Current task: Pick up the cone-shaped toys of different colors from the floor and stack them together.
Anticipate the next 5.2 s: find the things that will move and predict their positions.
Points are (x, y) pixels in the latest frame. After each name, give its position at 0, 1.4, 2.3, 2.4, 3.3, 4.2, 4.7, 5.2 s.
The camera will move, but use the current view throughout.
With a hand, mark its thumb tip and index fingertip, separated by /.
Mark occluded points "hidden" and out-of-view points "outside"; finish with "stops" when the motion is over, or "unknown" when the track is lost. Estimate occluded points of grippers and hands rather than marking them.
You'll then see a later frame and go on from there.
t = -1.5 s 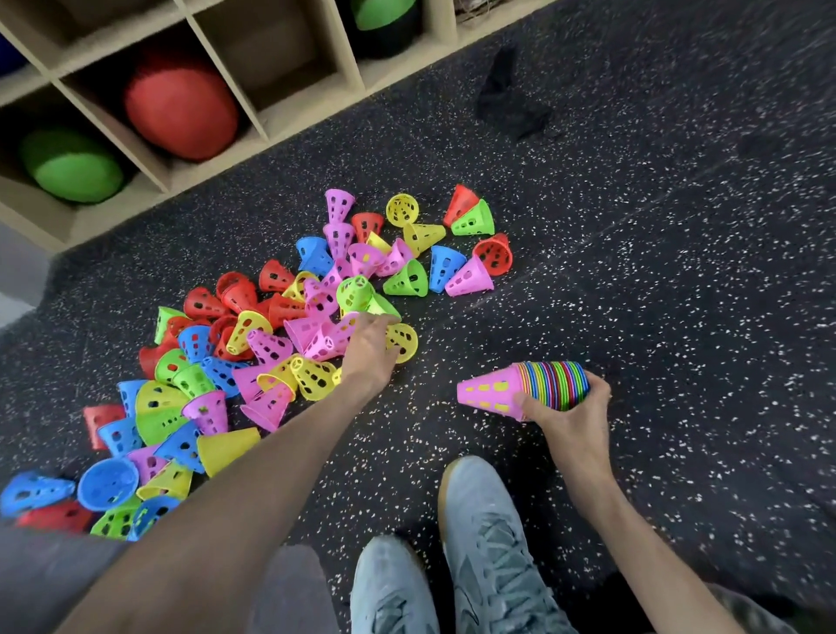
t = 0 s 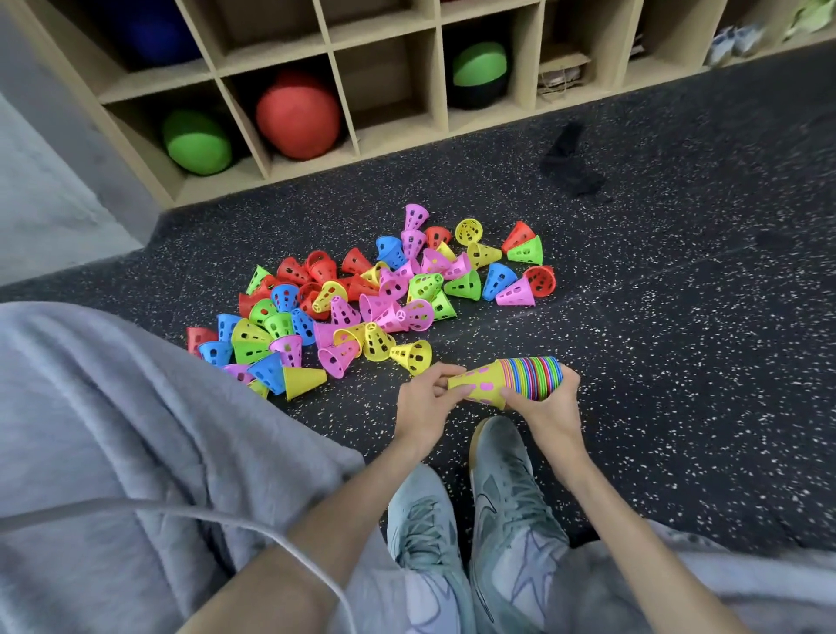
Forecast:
multicolored stack of cones: (520, 379) (551, 365) (514, 383) (507, 381) (465, 385) (491, 385) (486, 374) (461, 384)
yellow perforated cone: (477, 383) (513, 363) hidden hidden hidden hidden hidden hidden
yellow perforated cone: (413, 356) (475, 374) (478, 386) (471, 385) (432, 386) (456, 383) (449, 373) hidden
yellow perforated cone: (378, 342) (378, 342) (378, 342) (378, 342) (380, 342) (418, 367) (405, 376) (430, 393)
pink perforated cone: (417, 315) (417, 315) (417, 315) (417, 315) (417, 315) (439, 340) (435, 349) (431, 359)
left hand: (470, 387)/(465, 373) (494, 395)/(482, 351) (500, 408)/(484, 358) (495, 407)/(481, 358) (384, 352)/(379, 320) (397, 373)/(390, 361) (378, 385)/(376, 378) (402, 405)/(400, 397)
right hand: (500, 392)/(546, 368) (533, 371)/(584, 360) (493, 403)/(534, 373) (492, 401)/(531, 372) (456, 398)/(497, 367) (480, 393)/(523, 377) (472, 380)/(518, 362) (445, 401)/(486, 366)

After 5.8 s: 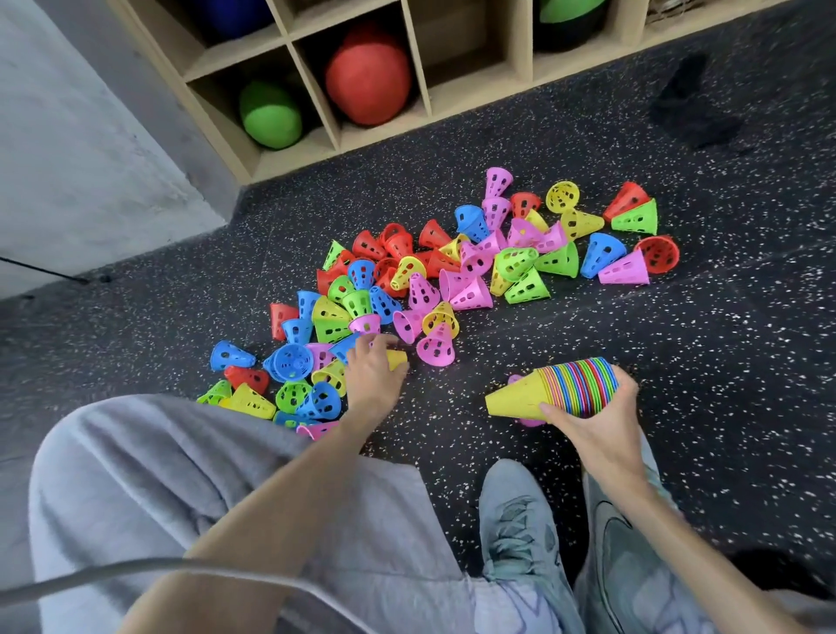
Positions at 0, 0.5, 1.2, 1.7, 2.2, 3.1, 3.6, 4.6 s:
multicolored stack of cones: (556, 391) (556, 387) (549, 392) (562, 394) (537, 406) (552, 373) (571, 368) (579, 378)
yellow perforated cone: (519, 397) (514, 388) (501, 407) (519, 413) hidden hidden hidden hidden
yellow plastic cone: (392, 359) (389, 366) (471, 436) (494, 419) (497, 415) (510, 381) (527, 371) (539, 375)
yellow cone with pink inside: (440, 320) (440, 320) (440, 320) (440, 320) (440, 320) (440, 320) (442, 317) (452, 362)
left hand: (403, 365)/(391, 341) (383, 375)/(370, 369) (467, 444)/(470, 424) (488, 439)/(483, 419) (500, 424)/(499, 391) (465, 342)/(463, 333) (452, 329)/(437, 311) (473, 383)/(446, 330)
right hand: (541, 409)/(594, 369) (541, 401)/(592, 368) (534, 407)/(590, 371) (538, 411)/(601, 363) (526, 420)/(566, 373) (536, 395)/(596, 347) (557, 385)/(617, 354) (563, 393)/(622, 367)

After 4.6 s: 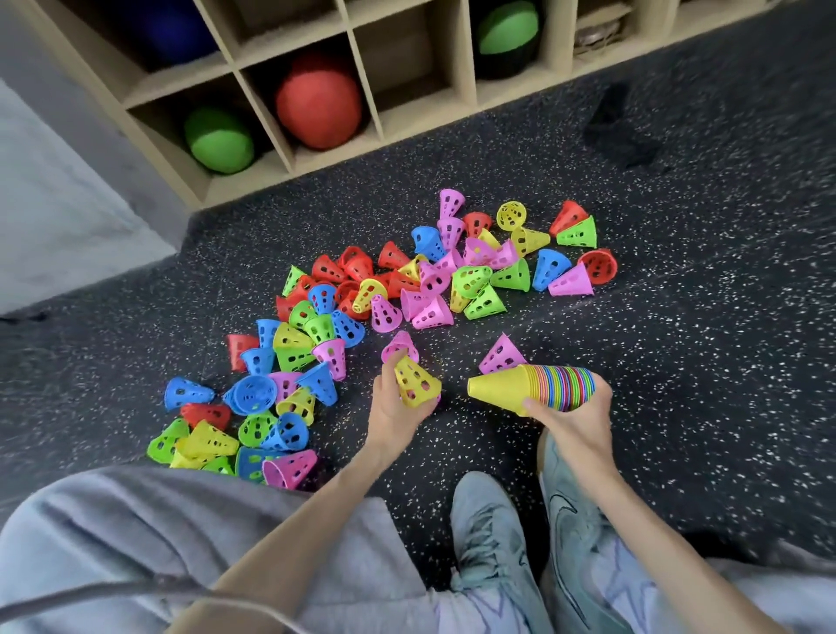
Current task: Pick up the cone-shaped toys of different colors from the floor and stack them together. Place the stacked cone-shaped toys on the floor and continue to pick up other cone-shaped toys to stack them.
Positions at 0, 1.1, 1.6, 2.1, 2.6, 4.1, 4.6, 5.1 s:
multicolored stack of cones: (536, 388) (529, 395) (536, 389) (476, 376) (474, 395) (494, 399) stops
yellow cone with pink inside: (417, 382) (420, 416) (437, 397) (427, 377) (456, 387) (491, 386) stops
pink perforated cone: (400, 348) (400, 348) (400, 348) (400, 348) (400, 348) (400, 348) (400, 348) (381, 332)
left hand: (438, 401)/(408, 351) (423, 424)/(404, 404) (441, 398)/(427, 385) (435, 378)/(411, 362) (464, 394)/(450, 368) (409, 342)/(393, 304) (397, 356)/(390, 332) (394, 339)/(383, 307)
right hand: (521, 404)/(573, 375) (516, 412)/(567, 379) (521, 407)/(567, 378) (469, 389)/(486, 365) (479, 413)/(478, 396) (432, 307)/(428, 277) (480, 329)/(471, 311) (504, 349)/(492, 330)

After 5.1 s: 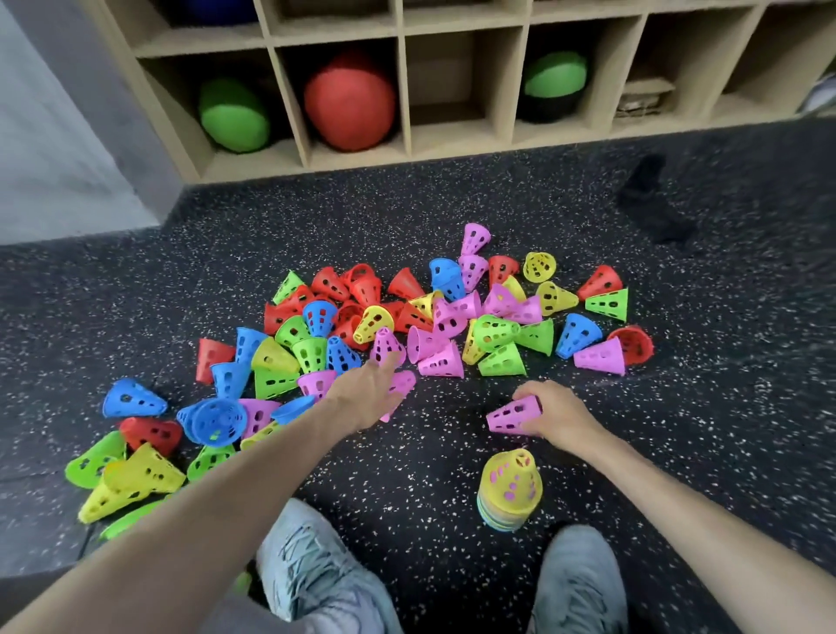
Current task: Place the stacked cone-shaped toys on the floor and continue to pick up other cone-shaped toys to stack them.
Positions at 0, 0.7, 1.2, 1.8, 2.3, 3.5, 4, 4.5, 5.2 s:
pink perforated cone: (515, 416) (629, 179) outside hidden hidden hidden hidden hidden hidden
pink perforated cone: (397, 391) (535, 56) hidden (763, 169) (606, 270) (565, 373) (572, 385) (578, 401) (566, 405)
pink perforated cone: (601, 357) (601, 357) (601, 357) (601, 357) (603, 357) (547, 381) hidden hidden hidden
pink perforated cone: (441, 361) (441, 361) (441, 361) (441, 361) (441, 361) (441, 361) (441, 361) (451, 368) (454, 399)
left hand: (401, 390)/(393, 348) (511, 73)/(456, 20) outside (683, 230)/(693, 158) (573, 311)/(582, 269) (548, 402)/(540, 339) (488, 369)/(489, 343) (452, 388)/(453, 338) (452, 416)/(445, 379)
right hand: (526, 428)/(514, 401) (644, 177)/(659, 146) outside (697, 210)/(719, 115) (632, 339)/(618, 324) (573, 388)/(565, 366) (572, 406)/(575, 373) (582, 425)/(588, 393) (576, 428)/(579, 395)

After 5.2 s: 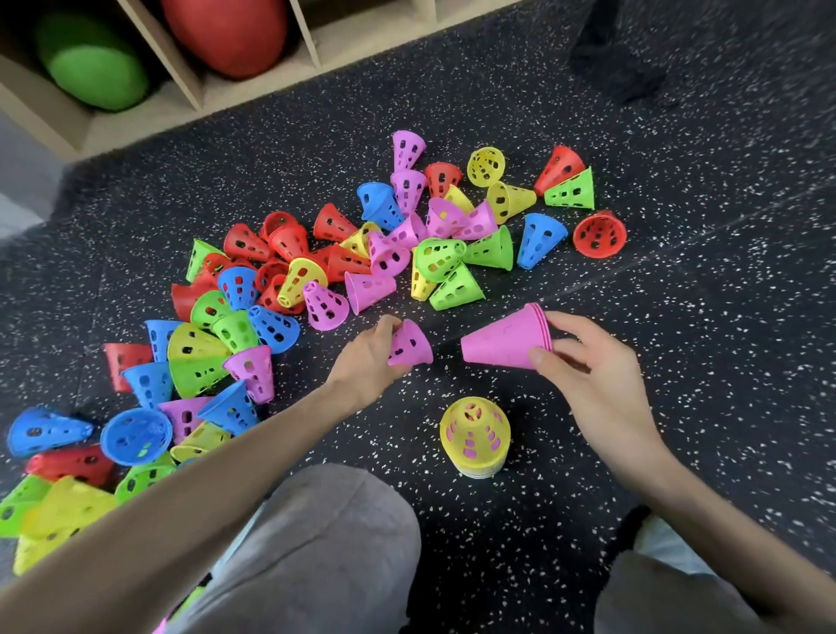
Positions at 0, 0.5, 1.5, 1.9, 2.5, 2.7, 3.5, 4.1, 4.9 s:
pink perforated cone: (504, 340) (518, 317) hidden hidden hidden hidden hidden hidden hidden
pink perforated cone: (409, 344) (451, 333) (495, 341) (516, 341) (509, 347) (508, 348) hidden hidden hidden
pink perforated cone: (368, 290) (368, 290) (368, 290) (368, 287) (406, 379) (409, 375) (466, 343) (539, 344) (551, 351)
green perforated cone: (439, 258) (439, 258) (439, 258) (439, 258) (439, 258) (439, 258) (439, 258) (439, 258) (456, 337)
left hand: (407, 365)/(393, 325) (465, 361)/(437, 303) (400, 320)/(394, 297) (379, 309)/(369, 291) (408, 392)/(414, 352) (418, 399)/(400, 350) (466, 372)/(452, 307) (465, 317)/(474, 284) (468, 365)/(468, 306)
right hand: (537, 356)/(533, 314) (549, 336)/(543, 295) (535, 354)/(526, 313) (555, 355)/(549, 316) (547, 357)/(540, 321) (546, 358)/(538, 322) (517, 346)/(500, 311) (580, 358)/(568, 316) (590, 365)/(585, 325)

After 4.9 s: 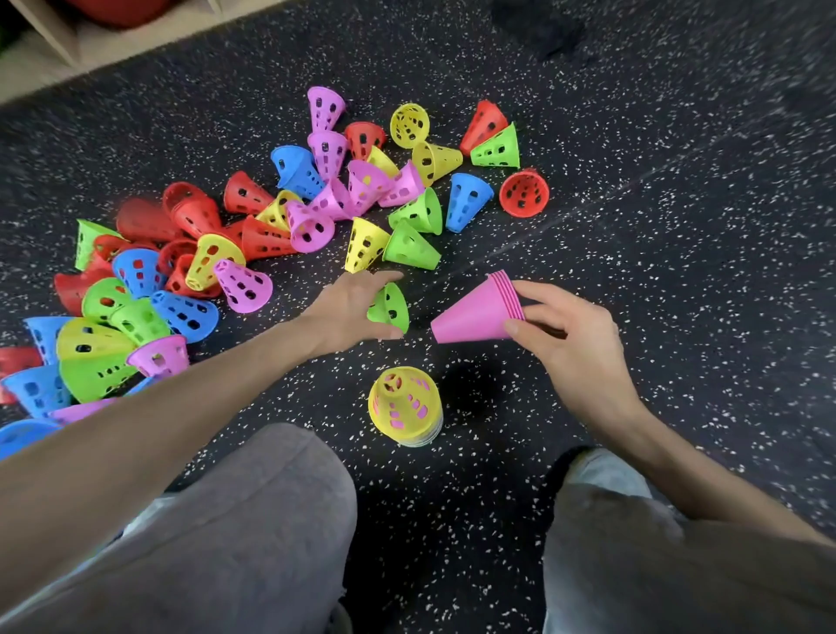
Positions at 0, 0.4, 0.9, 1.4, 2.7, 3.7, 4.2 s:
pink perforated cone: (474, 312) (460, 282) hidden hidden hidden hidden hidden
green perforated cone: (388, 307) (377, 298) (350, 317) (335, 327) (353, 297) hidden hidden
blue perforated cone: (135, 412) (135, 412) (135, 412) (139, 395) (329, 346) (320, 326) (328, 327)
pink perforated cone: (161, 357) (161, 357) (161, 357) (161, 357) (161, 357) (172, 364) (178, 367)
left hand: (400, 335)/(397, 274) (408, 314)/(375, 247) (383, 339)/(351, 278) (173, 384)/(159, 357) (318, 312)/(330, 301) (200, 340)/(175, 313) (192, 373)/(172, 341)
right hand: (510, 323)/(500, 283) (501, 298)/(497, 251) (398, 335)/(381, 282) (388, 334)/(370, 280) (400, 319)/(384, 263) (383, 339)/(367, 272) (387, 341)/(369, 279)

